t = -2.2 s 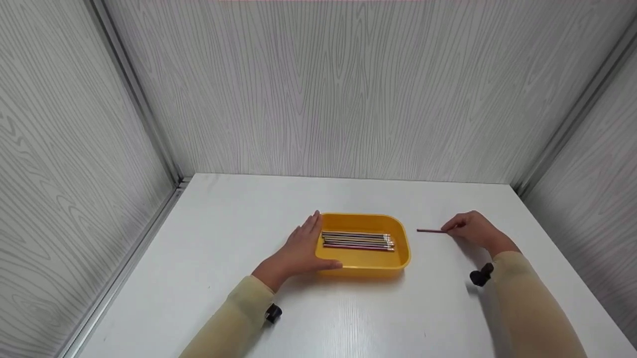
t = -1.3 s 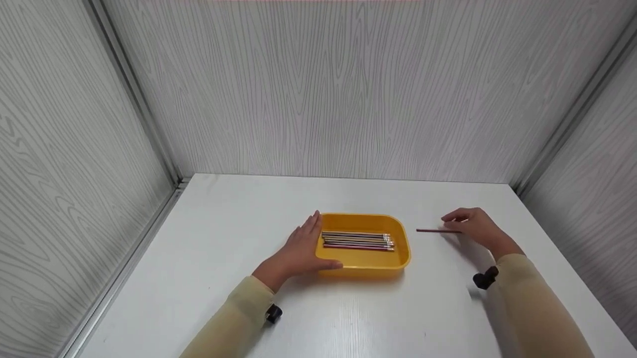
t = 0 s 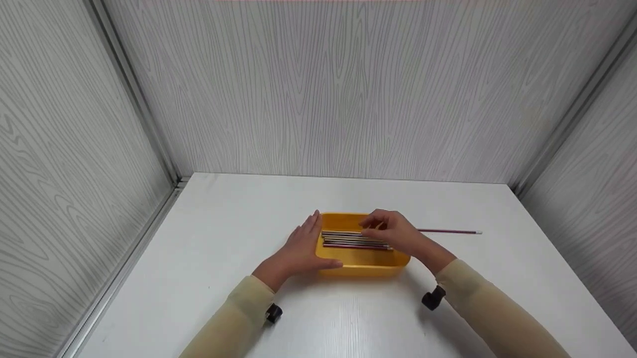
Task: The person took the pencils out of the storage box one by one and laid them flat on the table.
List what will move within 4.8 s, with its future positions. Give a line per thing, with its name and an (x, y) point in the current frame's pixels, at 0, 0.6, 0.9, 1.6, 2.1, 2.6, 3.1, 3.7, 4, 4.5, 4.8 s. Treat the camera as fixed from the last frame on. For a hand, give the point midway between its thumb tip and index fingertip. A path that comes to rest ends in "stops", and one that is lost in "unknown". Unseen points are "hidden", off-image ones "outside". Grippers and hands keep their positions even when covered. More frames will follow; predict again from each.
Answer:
red striped pencil: (358, 247) (358, 247) (358, 247) (358, 249) (358, 251) (359, 251) (359, 249) (359, 242) (364, 237) (379, 227) (390, 225)
right hand: (355, 225) (343, 239) (341, 242) (341, 245) (340, 247) (341, 247) (341, 244) (342, 237) (347, 233) (364, 225) (376, 223)

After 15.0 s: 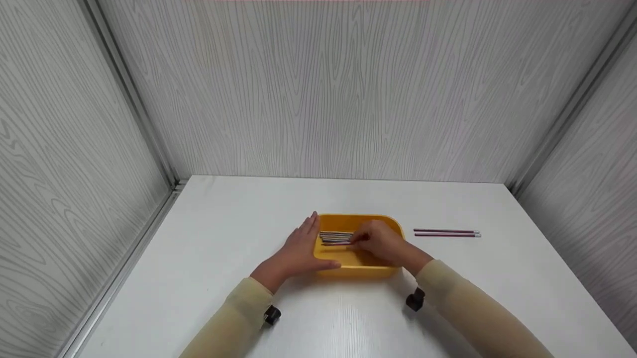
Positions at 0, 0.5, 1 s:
red striped pencil: (357, 243) (362, 232) (377, 227)
right hand: (346, 241) (353, 229) (369, 224)

